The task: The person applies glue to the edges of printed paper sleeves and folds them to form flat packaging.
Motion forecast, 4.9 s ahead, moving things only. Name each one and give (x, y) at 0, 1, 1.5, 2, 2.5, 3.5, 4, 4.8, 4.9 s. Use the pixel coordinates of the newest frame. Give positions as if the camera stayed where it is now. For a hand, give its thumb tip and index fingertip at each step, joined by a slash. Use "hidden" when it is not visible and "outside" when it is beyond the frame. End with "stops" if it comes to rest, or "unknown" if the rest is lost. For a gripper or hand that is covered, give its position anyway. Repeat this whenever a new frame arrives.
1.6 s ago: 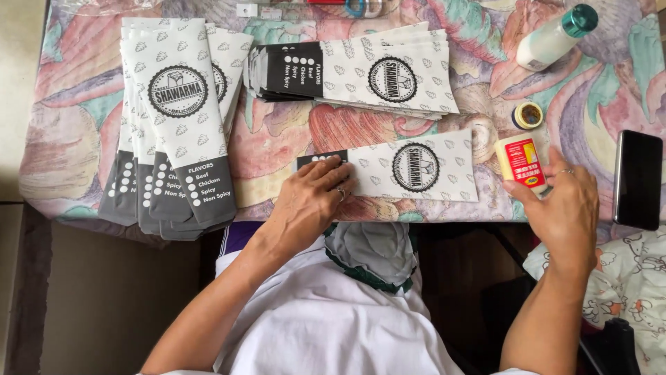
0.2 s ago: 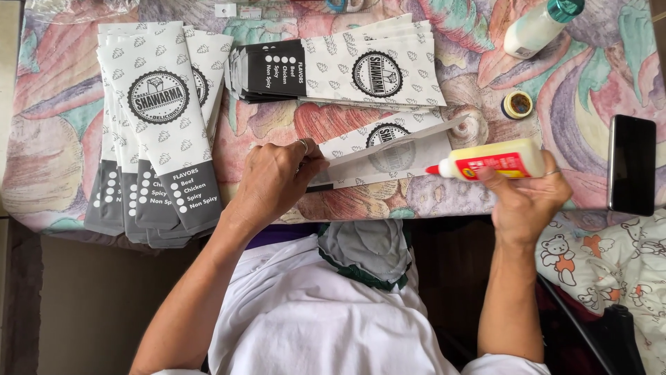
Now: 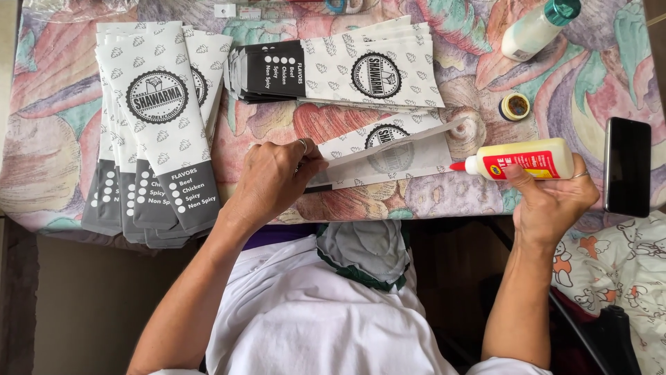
white glue bottle with red label: (517, 162) (325, 183) (498, 153) (485, 154) stops
printed shawarma paper sleeve: (373, 154) (370, 144) (360, 164) (360, 164) (359, 164) (359, 165) (357, 163) (351, 171) (344, 172)
left hand: (322, 161)/(309, 164) (309, 158)/(307, 158) (314, 194)/(318, 183) (290, 188)/(297, 187) (287, 187)/(294, 190) (324, 200)/(317, 189) (340, 181)/(321, 145) (286, 196)/(283, 145) (305, 197)/(311, 161)
right hand: (508, 164)/(541, 159) (327, 194)/(349, 172) (500, 144)/(518, 126) (419, 193)/(412, 193) (417, 194)/(413, 196) (377, 196)/(384, 133) (375, 198)/(384, 132) (488, 192)/(463, 141) (450, 156)/(450, 122)

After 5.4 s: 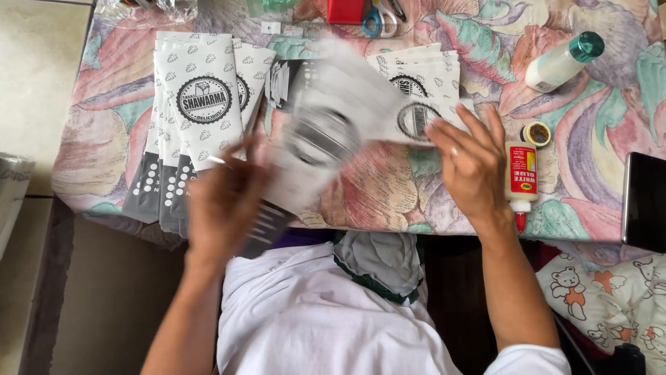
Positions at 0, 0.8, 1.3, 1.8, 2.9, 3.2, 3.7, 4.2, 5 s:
white glue bottle with red label: (521, 176) (543, 177) (511, 199) (543, 204) (415, 177) (543, 178) (523, 170) stops
printed shawarma paper sleeve: (307, 151) (218, 137) stops
printed shawarma paper sleeve: (401, 120) (398, 176) (404, 172) (403, 172) (391, 160) (393, 172) (394, 171) (393, 172) (374, 186)
left hand: (276, 177)/(272, 166) (353, 203)/(358, 182) (350, 168)/(341, 170) (346, 163)/(322, 169) (344, 157)/(339, 163) (358, 185)/(359, 170) (367, 188)/(366, 163) (362, 188)/(357, 160) (370, 209)/(371, 168)
right hand: (438, 138)/(427, 132) (529, 188)/(543, 175) (500, 205)/(526, 194) (533, 207)/(564, 203) (422, 192)/(447, 171) (553, 172)/(573, 170) (424, 190)/(420, 170) (410, 192)/(418, 146) (379, 211)/(381, 166)

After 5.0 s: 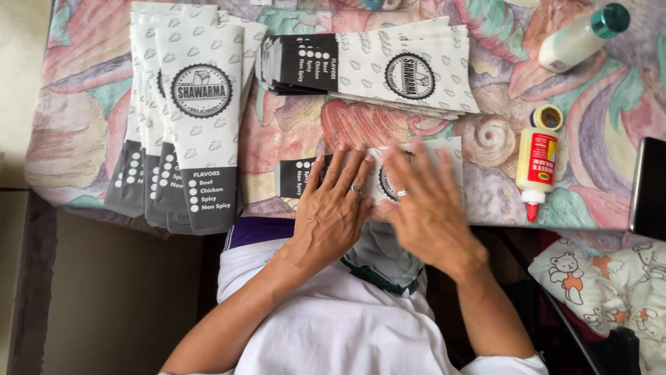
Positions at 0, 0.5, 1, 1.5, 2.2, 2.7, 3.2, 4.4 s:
white glue bottle with red label: (537, 167) (537, 167) (537, 167) (537, 167) (546, 167) (577, 189) (537, 190) (367, 181)
printed shawarma paper sleeve: (375, 176) (377, 175) (363, 189) (192, 123) (200, 127) stops
printed shawarma paper sleeve: (380, 71) (380, 71) (380, 71) (380, 92) (403, 167) (411, 160) (410, 160) (407, 154)
left hand: (370, 200)/(371, 156) (371, 199)/(370, 152) (368, 218)/(370, 201) (164, 118)/(129, 98) (379, 200)/(362, 186) (361, 155)/(355, 162) (362, 154)/(352, 161) (367, 147)/(359, 149)
right hand: (379, 202)/(382, 155) (371, 254)/(386, 179) (481, 187)/(501, 146) (413, 126)/(406, 113) (526, 178)/(552, 157) (565, 198)/(591, 182) (518, 198)/(556, 188) (357, 196)/(380, 177)

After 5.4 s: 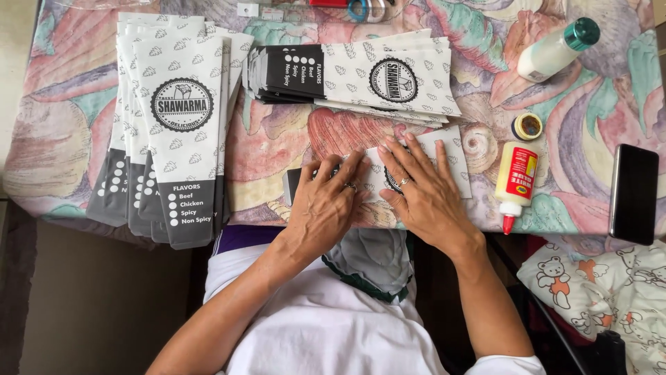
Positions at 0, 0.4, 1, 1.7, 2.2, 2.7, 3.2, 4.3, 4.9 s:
white glue bottle with red label: (516, 179) (516, 179) (516, 179) (516, 179) (516, 179) (516, 179) (516, 179) (566, 183) (495, 201)
printed shawarma paper sleeve: (379, 174) (373, 173) (377, 173) (378, 172) (376, 171) (378, 175) (258, 133) (190, 131) (190, 131)
printed shawarma paper sleeve: (364, 76) (364, 76) (364, 76) (364, 76) (364, 76) (364, 76) (364, 76) (385, 173) (391, 169)
left hand: (367, 193)/(361, 166) (327, 195)/(316, 151) (365, 203)/(357, 163) (369, 211)/(355, 161) (337, 213)/(313, 153) (356, 232)/(367, 192) (221, 166)/(189, 131) (349, 198)/(351, 191) (342, 168)/(336, 169)
right hand: (378, 193)/(378, 149) (376, 199)/(383, 145) (384, 206)/(386, 145) (423, 168)/(461, 125) (432, 193)/(443, 151) (470, 202)/(463, 151) (413, 114)/(416, 89) (538, 195)/(569, 178) (484, 205)/(515, 191)

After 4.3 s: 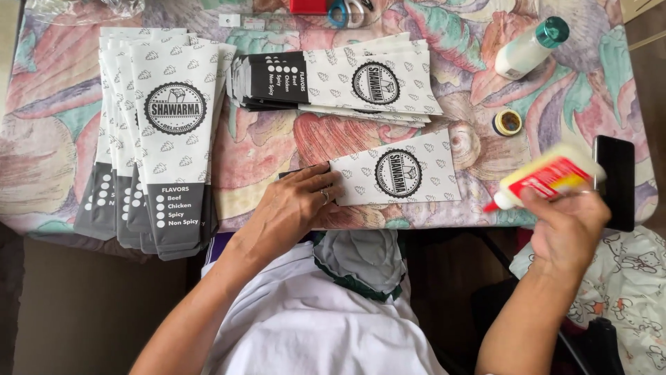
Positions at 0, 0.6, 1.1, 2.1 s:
white glue bottle with red label: (546, 178) (480, 199) (506, 201) (499, 176)
left hand: (338, 203)/(340, 195) (329, 173)/(324, 174) (329, 172)/(321, 175) (330, 204)/(330, 190)
right hand: (521, 191)/(550, 173) (470, 203)/(499, 188) (495, 204)/(530, 192) (516, 179)/(517, 170)

